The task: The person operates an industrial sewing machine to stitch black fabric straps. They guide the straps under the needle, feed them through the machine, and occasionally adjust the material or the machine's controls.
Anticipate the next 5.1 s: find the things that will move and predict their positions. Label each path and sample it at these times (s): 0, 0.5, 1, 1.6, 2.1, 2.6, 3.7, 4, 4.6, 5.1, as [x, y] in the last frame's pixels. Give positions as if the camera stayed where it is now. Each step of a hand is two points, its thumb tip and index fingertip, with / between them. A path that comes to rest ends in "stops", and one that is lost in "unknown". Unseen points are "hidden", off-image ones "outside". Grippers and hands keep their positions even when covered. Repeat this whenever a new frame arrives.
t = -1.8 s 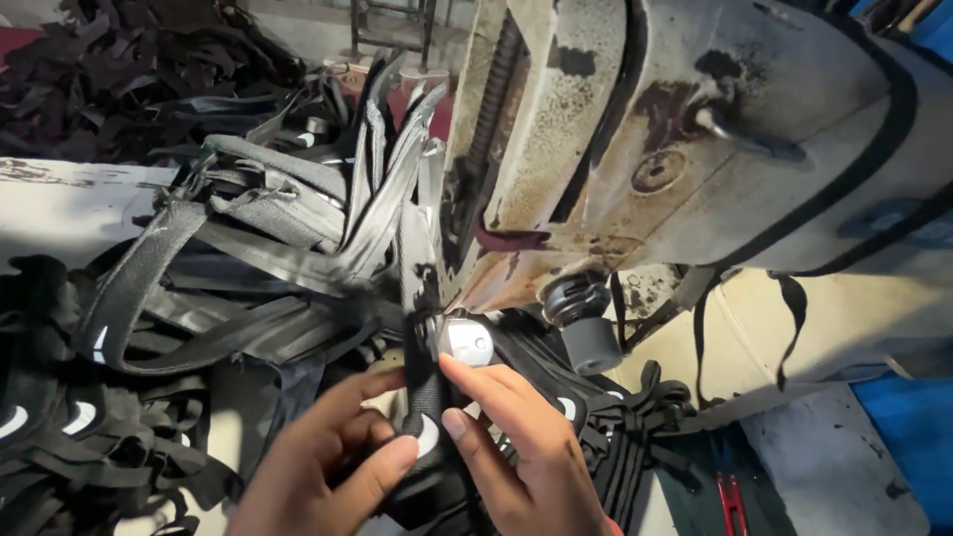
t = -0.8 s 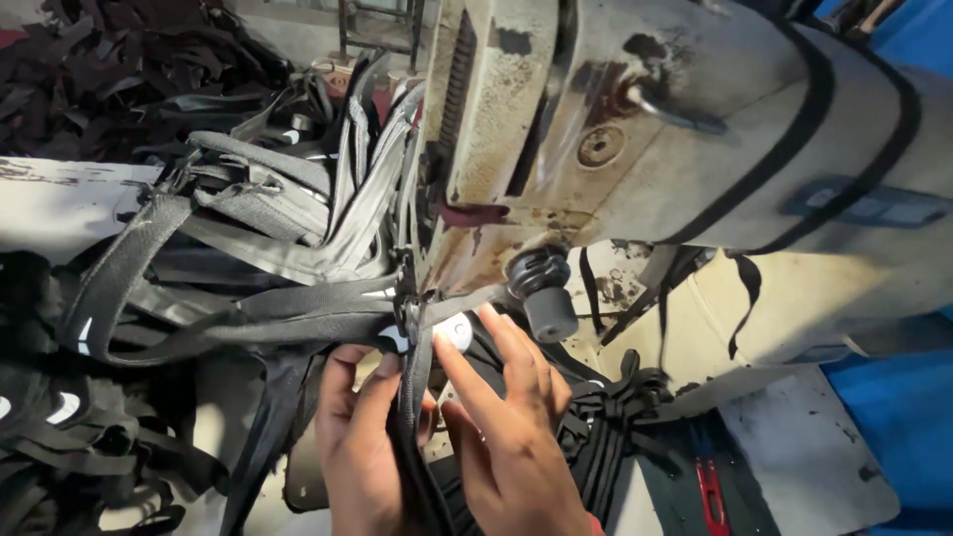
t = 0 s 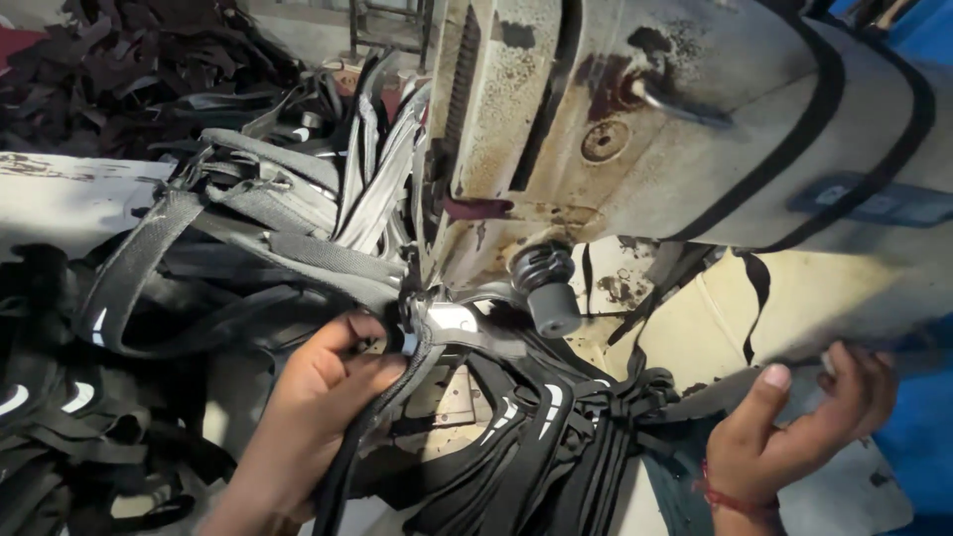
black V-shaped strap with white logo: [402, 333] [410, 329] [397, 305] [383, 252] [325, 210] stops
black V-shaped strap with white logo: [551, 402] [551, 402] [551, 402] [551, 402] [528, 372] [476, 431] [420, 399] [418, 433] [405, 333] [397, 339]
left hand: [387, 372]/[393, 340] [410, 376]/[398, 357] [407, 410]/[392, 352] [410, 379]/[396, 316] [449, 493]/[449, 465] [457, 436]/[447, 374] [398, 385]/[383, 319] [405, 493]/[398, 417] [385, 360]/[390, 301] [384, 363]/[390, 346]
right hand: [782, 372]/[835, 349] [466, 455]/[477, 376] [433, 412]/[423, 345] [437, 408]/[425, 346] [507, 373]/[506, 328] [444, 492]/[481, 487] [436, 411]/[422, 347] [438, 418]/[430, 357] [448, 411]/[426, 366] [446, 409]/[436, 345]

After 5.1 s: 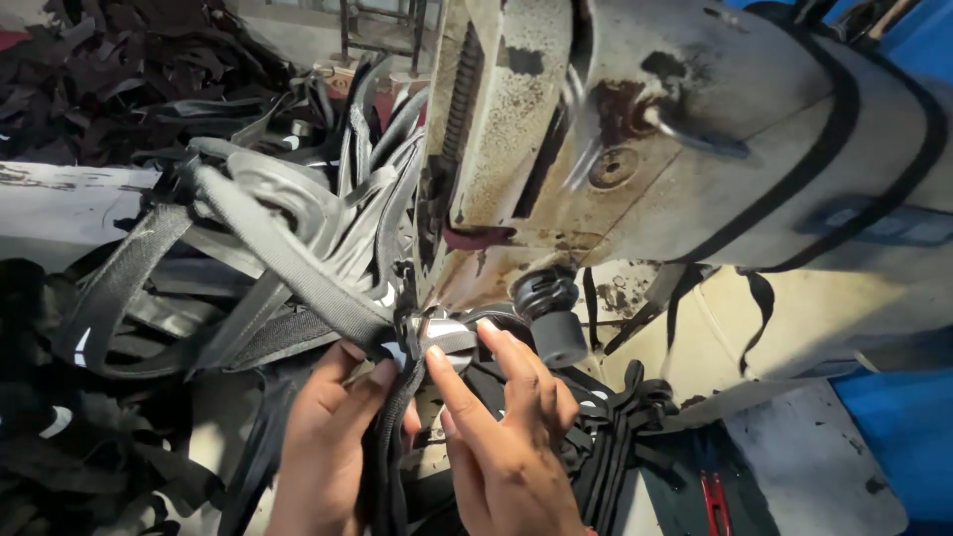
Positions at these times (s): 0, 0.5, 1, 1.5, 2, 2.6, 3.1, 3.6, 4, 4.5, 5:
black V-shaped strap with white logo: [393, 348] [392, 330] [396, 325] [391, 325] [395, 325] [388, 279] [393, 215] stops
bundle of black straps: [608, 432] [608, 432] [608, 432] [608, 432] [608, 432] [608, 432] [608, 432] [590, 432] [604, 448] [640, 483] [829, 506]
left hand: [381, 374]/[386, 356] [396, 368]/[386, 336] [386, 367]/[392, 341] [391, 363]/[386, 328] [407, 410]/[406, 400] [406, 454]/[382, 388] [380, 384]/[382, 331] [460, 515]/[466, 493] outside/[511, 500] outside/[513, 465] outside/[517, 464]
right hand: [445, 422]/[433, 356] [589, 435]/[586, 407] [783, 382]/[837, 359] [697, 414]/[743, 382] [429, 434]/[421, 365] [437, 430]/[425, 368] [409, 495]/[400, 444] [554, 407]/[562, 344] [580, 442]/[589, 350] [616, 459]/[621, 367] [794, 510]/[753, 410]

